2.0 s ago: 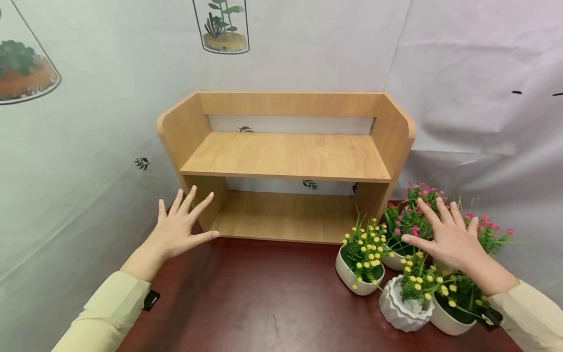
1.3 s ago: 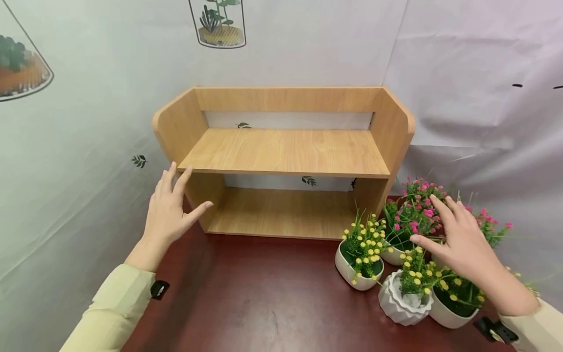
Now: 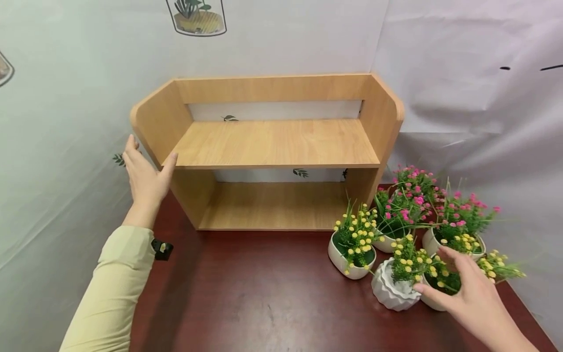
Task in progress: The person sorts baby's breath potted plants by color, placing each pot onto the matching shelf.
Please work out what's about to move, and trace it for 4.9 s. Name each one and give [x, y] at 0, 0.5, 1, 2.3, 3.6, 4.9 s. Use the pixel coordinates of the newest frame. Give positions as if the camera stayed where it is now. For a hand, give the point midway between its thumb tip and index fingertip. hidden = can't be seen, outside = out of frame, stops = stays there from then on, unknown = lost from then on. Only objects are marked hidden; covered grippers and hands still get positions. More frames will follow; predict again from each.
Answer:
yellow flowers in ribbed white pot: [399, 278] [399, 278] [399, 278] [399, 279] [413, 273] [372, 225]
right hand: [430, 266] [423, 285] [419, 302] [403, 293] [420, 282] [383, 240]

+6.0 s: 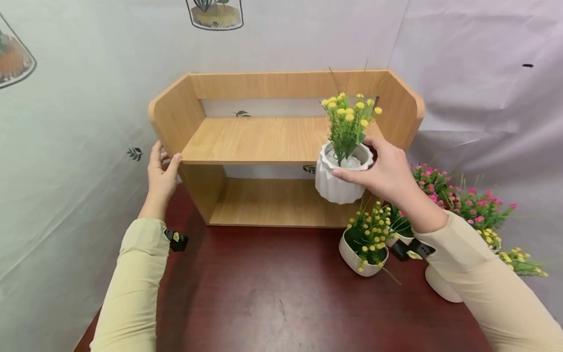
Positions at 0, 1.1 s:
yellow flowers in ribbed white pot: [344, 158] [320, 128]
right hand: [342, 159] [319, 124]

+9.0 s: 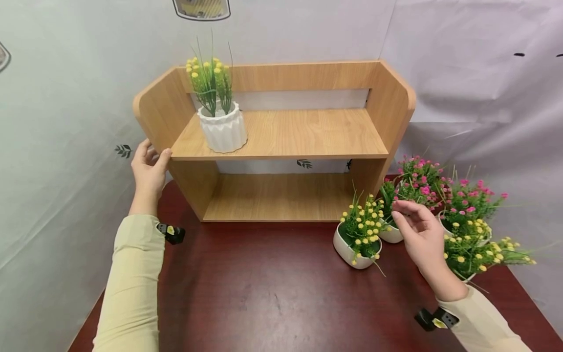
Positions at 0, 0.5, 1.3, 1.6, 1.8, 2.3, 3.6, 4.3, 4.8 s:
yellow flowers in oval white pot: [360, 236] [360, 236] [360, 236] [360, 236] [360, 236] [358, 233] [350, 235] [345, 230] [340, 220]
right hand: [396, 208] [410, 219] [401, 233] [390, 242] [384, 246] [370, 251] [364, 254] [360, 247] [360, 238]

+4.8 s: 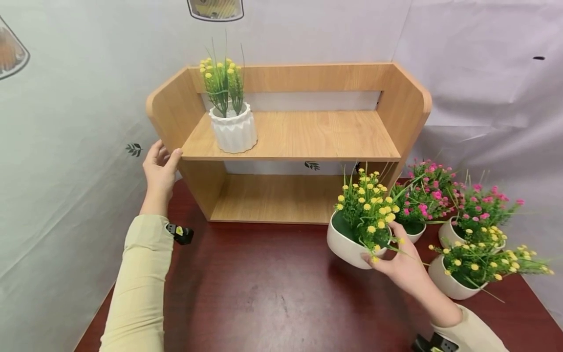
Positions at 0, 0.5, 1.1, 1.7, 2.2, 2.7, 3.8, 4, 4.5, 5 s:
yellow flowers in oval white pot: [362, 225] [366, 209] [358, 181] [344, 158] [339, 137] [327, 123] [301, 113] [297, 112] [289, 112] [290, 112]
right hand: [370, 242] [376, 225] [373, 193] [356, 168] [348, 151] [341, 136] [311, 125] [307, 124] [299, 123] [306, 131]

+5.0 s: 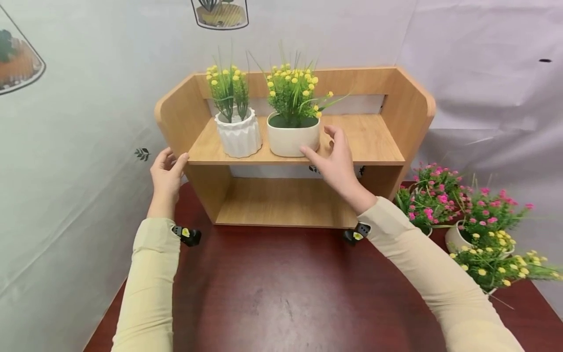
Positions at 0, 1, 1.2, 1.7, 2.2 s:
right hand: [310, 135] [349, 191] [358, 200] [389, 211] [454, 204]

